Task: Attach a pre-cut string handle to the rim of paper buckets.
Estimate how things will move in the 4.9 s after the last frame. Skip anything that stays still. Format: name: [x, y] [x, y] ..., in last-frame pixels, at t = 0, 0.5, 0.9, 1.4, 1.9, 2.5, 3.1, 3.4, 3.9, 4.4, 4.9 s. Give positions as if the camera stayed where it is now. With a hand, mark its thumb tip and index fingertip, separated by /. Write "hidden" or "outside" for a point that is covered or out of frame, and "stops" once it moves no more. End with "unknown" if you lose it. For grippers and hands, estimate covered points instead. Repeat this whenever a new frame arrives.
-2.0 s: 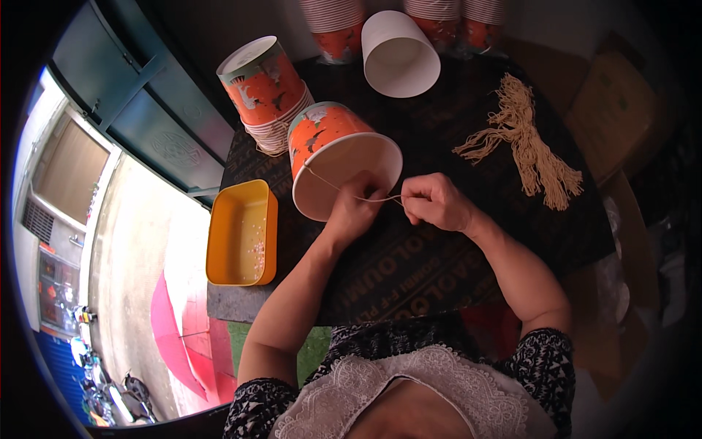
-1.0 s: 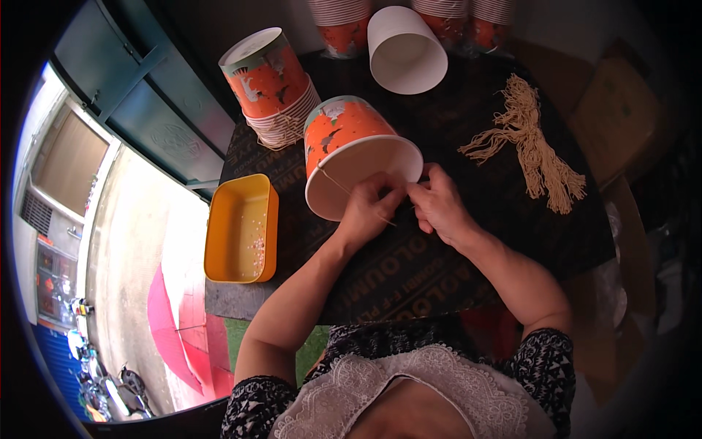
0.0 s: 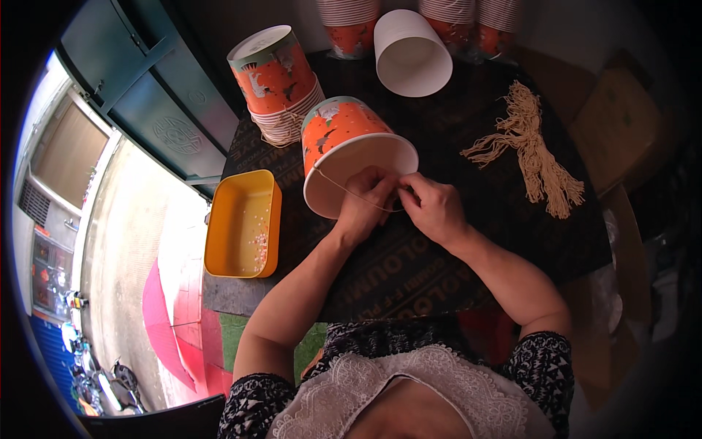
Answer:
beige string handle: [355, 194] [363, 195] [366, 189] [366, 188] [365, 188] [365, 187] [366, 186] [367, 186] [365, 184] [361, 187] [363, 180]
left hand: [394, 176]/[396, 185] [388, 181]/[396, 180] [389, 189]/[392, 183] [393, 197]/[393, 192] [392, 197]/[391, 191] [392, 196]/[391, 190] [391, 195]/[392, 189] [393, 194]/[390, 190] [397, 196]/[391, 199] [393, 193]/[389, 194] [386, 190]/[382, 192]

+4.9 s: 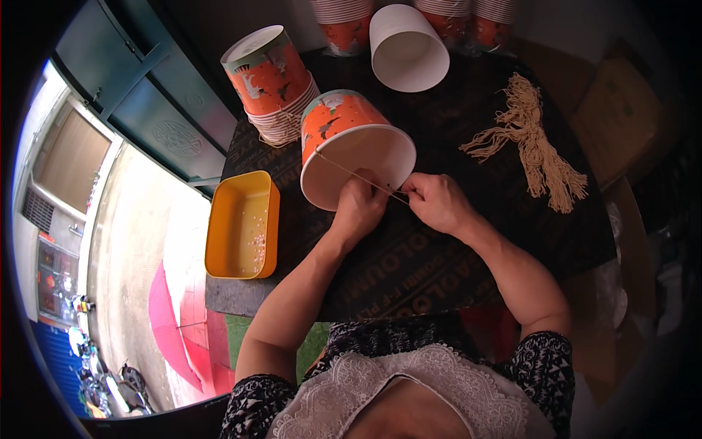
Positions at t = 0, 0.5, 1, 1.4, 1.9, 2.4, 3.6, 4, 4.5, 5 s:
orange Halloween paper bucket: [353, 147] [358, 143] [363, 138] [372, 138] [386, 65] [343, 68] [325, 57] [314, 64] [327, 46] [347, 55]
beige string handle: [361, 178] [364, 176] [366, 169] [358, 162] [418, 131] [384, 142] [383, 152] [385, 144] [387, 130] [409, 144]
left hand: [384, 187]/[381, 189] [383, 187]/[379, 182] [380, 188]/[374, 177] [390, 193]/[384, 191] [278, 68]/[272, 65] [254, 51]/[274, 50] [221, 63]/[243, 43] [217, 68]/[244, 45] [228, 59]/[250, 41] [252, 56]/[276, 41]
right hand: [411, 191]/[408, 191] [410, 197]/[407, 197] [409, 188]/[411, 189] [417, 164]/[423, 189] [449, 94]/[450, 115] [427, 69]/[424, 68] [417, 61]/[423, 67] [419, 80]/[411, 69] [384, 122]/[364, 79] [377, 108]/[349, 101]

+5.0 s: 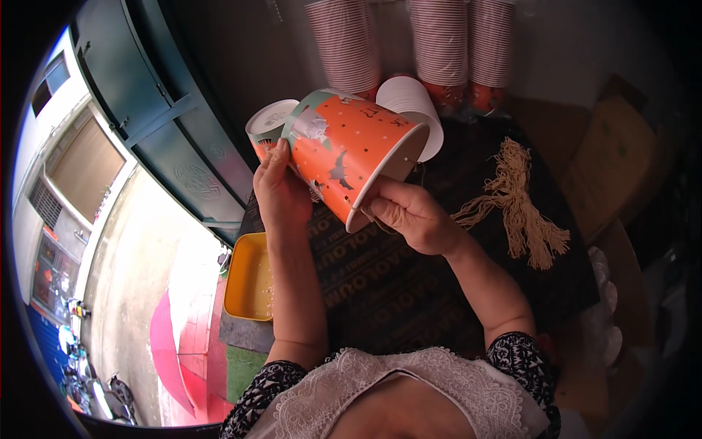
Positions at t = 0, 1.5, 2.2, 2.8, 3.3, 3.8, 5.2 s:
orange Halloween paper bucket: [351, 154] [191, 157] [250, 109] [279, 123] [283, 131] [286, 134] [285, 138]
beige string handle: [393, 232] hidden hidden [295, 172] [300, 182] [302, 186] hidden
left hand: [276, 143]/[295, 129] [162, 157]/[155, 160] [221, 98]/[215, 101] [261, 111]/[250, 107] [274, 120]/[262, 116] [275, 126]/[263, 122] [288, 112]/[281, 101]
right hand: [370, 206]/[350, 196] [444, 172]/[433, 182] [432, 184]/[429, 190] [421, 187]/[420, 188] [426, 181]/[419, 187] [427, 180]/[419, 185] [463, 123]/[459, 128]

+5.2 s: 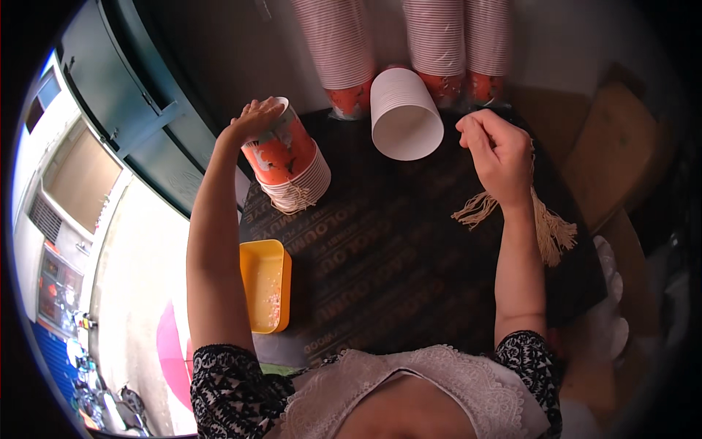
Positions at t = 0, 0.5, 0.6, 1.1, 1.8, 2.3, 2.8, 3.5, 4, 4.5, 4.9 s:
orange Halloween paper bucket: [407, 131] [407, 131] [402, 134] [403, 134] [411, 167] [402, 216] [401, 241] [363, 259] stops
left hand: [277, 115]/[270, 104] [362, 116]/[351, 120] [371, 134]/[358, 133] [369, 140]/[364, 144] [363, 153]/[365, 147] [339, 209]/[351, 184] [363, 258]/[331, 206] [356, 306]/[352, 305] [345, 309]/[337, 303] [334, 316]/[330, 314] [345, 310]/[344, 303]
right hand: [464, 121]/[459, 126] [441, 134]/[448, 127] [437, 133]/[444, 125] [433, 129]/[439, 126] [448, 156]/[448, 164] [436, 201]/[435, 213] [440, 199]/[435, 213] [469, 217]/[469, 224] [508, 215]/[509, 215] [474, 231]/[475, 225] [471, 224]/[473, 223]

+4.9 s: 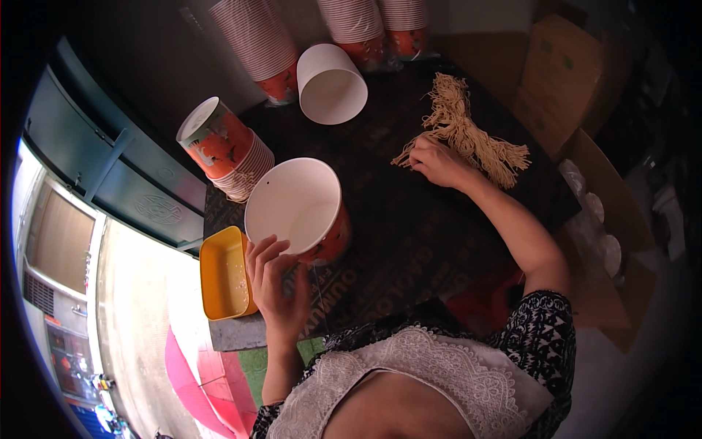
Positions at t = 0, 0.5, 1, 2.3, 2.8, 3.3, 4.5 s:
beige string handle: hidden [393, 206] [394, 216] [350, 226] [346, 223] [342, 219] [336, 210]
left hand: [300, 268]/[294, 259] [307, 261]/[301, 249] [372, 271]/[350, 265] [319, 261]/[316, 255] [320, 265]/[318, 261] [317, 265]/[317, 262] [322, 209]/[320, 210]
right hand: [417, 166]/[419, 165] [358, 250]/[362, 246] [358, 257]/[364, 253] [352, 230]/[363, 234] unknown

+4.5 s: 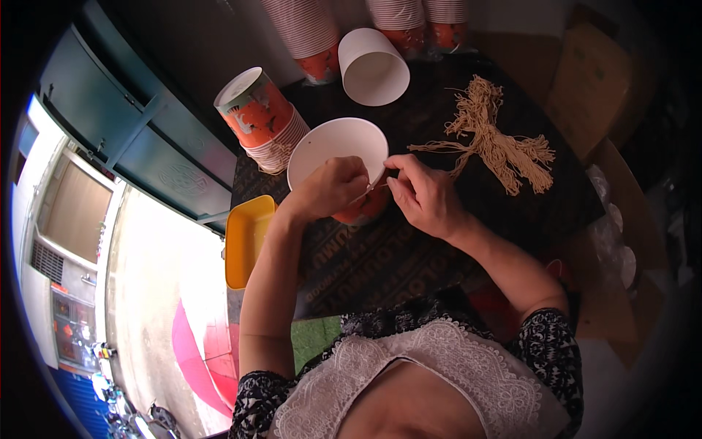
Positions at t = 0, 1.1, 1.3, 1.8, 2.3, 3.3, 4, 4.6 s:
beige string handle: [378, 184] [382, 194] [375, 191] [372, 185] [379, 185] [383, 186] [375, 203] [392, 238]
left hand: [364, 183]/[361, 184] [381, 203]/[375, 206] [373, 194]/[372, 199] [364, 184]/[369, 187] [367, 178]/[372, 179] [383, 193]/[381, 188] [375, 185]/[374, 183] [377, 188]/[376, 186]
right hand: [393, 180]/[392, 165] [394, 198]/[390, 195] [388, 194]/[385, 192] [383, 188]/[374, 184] [384, 186]/[372, 180] [387, 183]/[388, 188] [381, 227]/[388, 220] [388, 182]/[383, 174]

